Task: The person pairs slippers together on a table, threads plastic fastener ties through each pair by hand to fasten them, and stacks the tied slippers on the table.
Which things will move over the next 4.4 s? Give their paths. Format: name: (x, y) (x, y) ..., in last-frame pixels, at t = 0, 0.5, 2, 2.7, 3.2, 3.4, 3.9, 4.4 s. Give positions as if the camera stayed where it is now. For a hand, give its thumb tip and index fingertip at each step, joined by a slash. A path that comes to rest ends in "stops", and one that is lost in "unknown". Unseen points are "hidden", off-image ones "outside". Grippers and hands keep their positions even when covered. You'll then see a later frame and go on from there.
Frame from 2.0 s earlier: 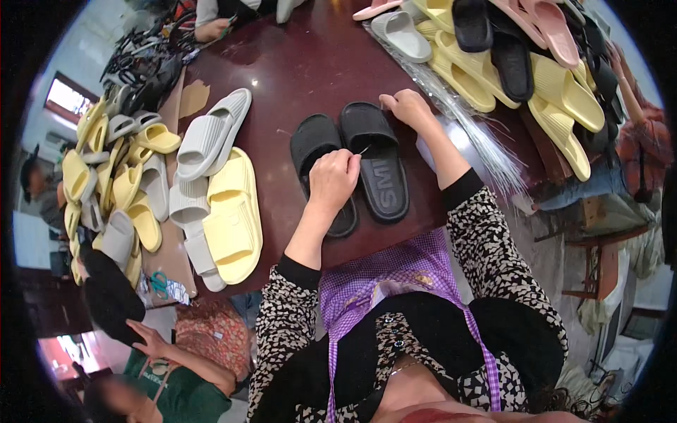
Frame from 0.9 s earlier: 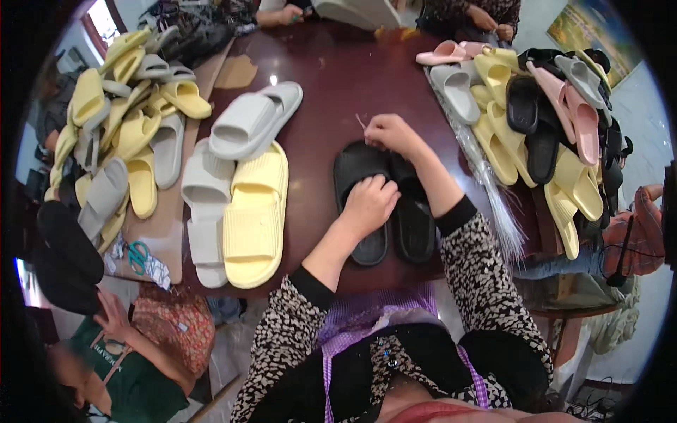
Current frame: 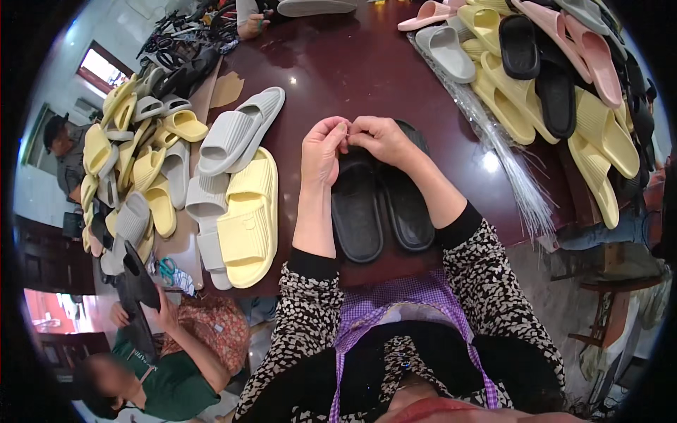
black slipper: (357, 201) (357, 201) (357, 201) (357, 201) (357, 201) (358, 189) (494, 189) hidden
black slipper: (405, 194) (405, 194) (405, 194) (405, 194) (405, 194) (402, 175) (514, 112) hidden
clear plastic fastener tie: (348, 133) (347, 123) (347, 125) (352, 124) (338, 119) (336, 120) (438, 151) hidden
left hand: (342, 123)/(344, 120) (335, 123)/(340, 123) (342, 124)/(345, 125) (343, 125)/(345, 127) (309, 121)/(313, 121) (306, 124)/(311, 124) (306, 126)/(309, 125) (312, 135)/(315, 132)
right hand: (353, 138)/(355, 137) (354, 127)/(353, 124) (355, 127)/(355, 127) (354, 123)/(356, 123) (373, 191)/(390, 181) (371, 177)/(388, 171) (541, 148)/(539, 135) unknown

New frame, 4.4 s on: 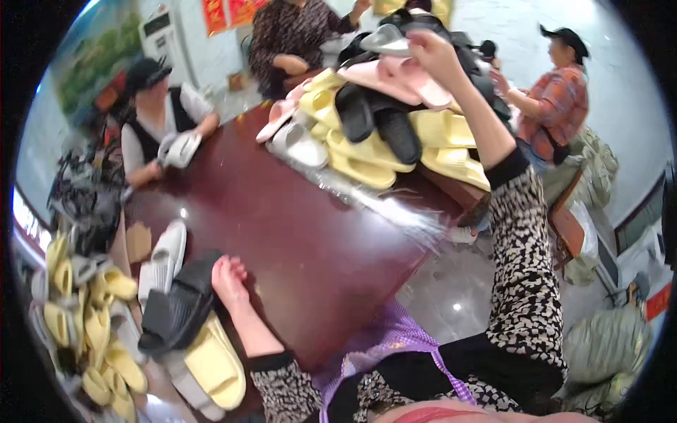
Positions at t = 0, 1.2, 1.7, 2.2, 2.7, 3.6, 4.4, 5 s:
black ribbed slipper: (175, 315) (168, 306) (230, 281) (254, 279) (285, 295) (300, 288) (282, 287) (282, 287)
black ribbed slipper: (196, 279) (200, 270) (269, 231) (318, 204) (319, 249) (310, 259) stops
left hand: (227, 256)/(227, 253) (146, 331)/(148, 327) (205, 319)/(197, 307) (211, 323)/(204, 312) (216, 264)/(216, 261) (237, 272)/(235, 265) (217, 281)/(217, 275) (250, 259)/(247, 253)
right hand: (415, 44)/(412, 33) (277, 260)/(270, 260) (298, 215)/(287, 218) (350, 189)/(338, 191) (305, 197)/(300, 199) (319, 220)/(317, 213) (403, 197)/(402, 193) (412, 204)/(411, 205)

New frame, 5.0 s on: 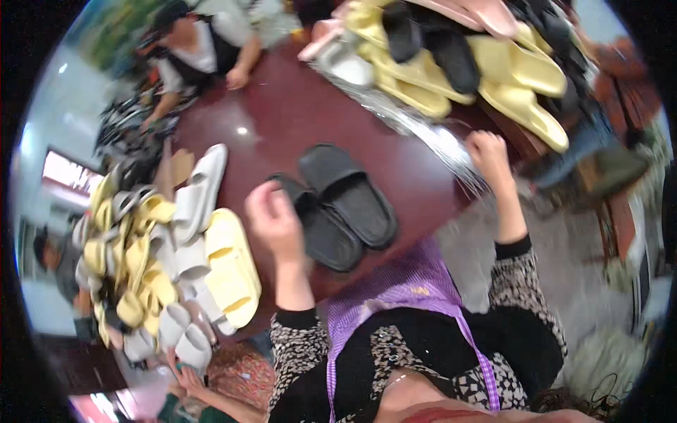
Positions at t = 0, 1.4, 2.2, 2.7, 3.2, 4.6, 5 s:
clear plastic fastener tie: hidden (441, 153) (357, 192) (296, 189) (370, 190) (388, 209) (364, 215)
left hand: (281, 191)/(277, 185) (435, 154)/(437, 154) (358, 197)/(363, 190) (301, 198)/(306, 191) (368, 201)/(375, 199) (378, 256)/(378, 251) (364, 254)/(363, 252)
right hand: (474, 144)/(473, 145) (424, 127)/(416, 111) (422, 125)/(415, 110) (430, 136)/(428, 115) (389, 205)/(372, 198) (385, 178)/(376, 171) (370, 213)/(362, 203)

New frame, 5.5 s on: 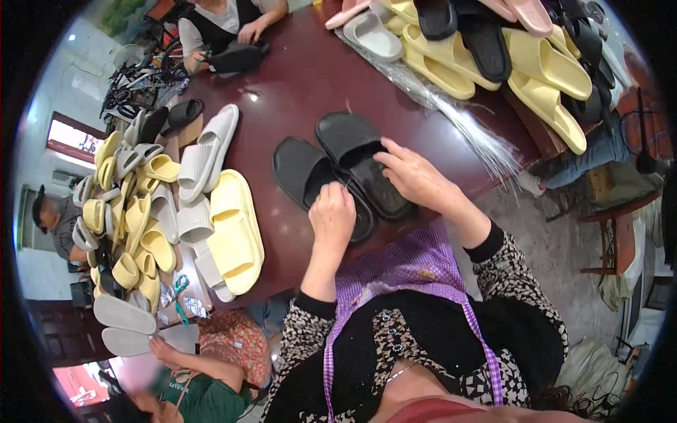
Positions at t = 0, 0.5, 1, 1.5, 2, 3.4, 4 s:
clear plastic fastener tie: (350, 180) (347, 178) (338, 173) (344, 176) (287, 143) (327, 134) (327, 139)
left hand: (344, 190)/(342, 192) (343, 189)/(339, 195) (339, 184)/(335, 184) (343, 184)/(338, 180) (341, 178)/(336, 172) (320, 130)/(322, 124) (315, 136)/(320, 134)
right hand: (390, 173)/(382, 157) (387, 157)/(381, 149) (347, 116)/(358, 113) (350, 116)/(354, 113) (291, 131)/(292, 128) (330, 133)/(330, 135) (337, 136)/(333, 137)

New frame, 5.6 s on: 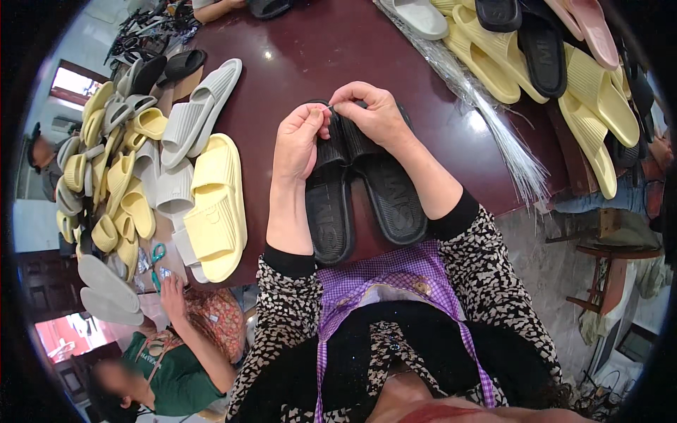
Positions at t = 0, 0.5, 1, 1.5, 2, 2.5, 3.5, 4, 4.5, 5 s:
black ribbed slipper: (329, 190) (329, 190) (329, 190) (329, 190) (329, 190) (329, 190) (329, 190) (329, 190) (328, 160) (422, 197)
black ribbed slipper: (386, 180) (386, 180) (386, 180) (386, 180) (386, 180) (386, 180) (386, 180) (386, 180) (379, 140) (485, 150)
clear plastic fastener tie: (330, 108) (330, 108) (328, 113) (331, 105) (340, 103) hidden hidden hidden hidden (391, 119)
right hand: (339, 106)/(335, 101) (339, 106)/(335, 103) (338, 109)/(335, 106) (341, 103)/(337, 99) (352, 91)/(344, 86) (367, 95)/(355, 85) (407, 223)/(404, 209) (402, 194)/(411, 177) (339, 146)/(356, 140) (448, 177)/(465, 171)

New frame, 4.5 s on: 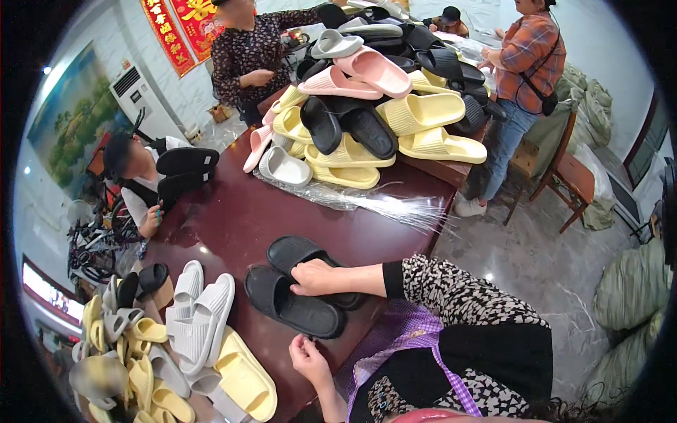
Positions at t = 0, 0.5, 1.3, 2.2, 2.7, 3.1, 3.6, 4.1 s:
black ribbed slipper: (294, 302) (357, 281) (505, 184) (435, 59) (373, 39) hidden hidden hidden
black ribbed slipper: (315, 270) (367, 227) (509, 162) (429, 38) (379, 28) hidden hidden hidden
left hand: (304, 339)/(299, 334) (312, 337)/(300, 330) (305, 340)/(300, 333) (304, 345)/(299, 340) (311, 342)/(307, 337) (311, 334)/(308, 330) (298, 338)/(292, 333) (190, 359)/(194, 358)
right hand: (295, 290)/(304, 280) (365, 259)/(373, 247) (520, 180)/(517, 179) (451, 47)/(453, 43) (402, 68)/(401, 55) (412, 63)/(406, 56) (317, 167)/(305, 163) (301, 298)/(296, 302)

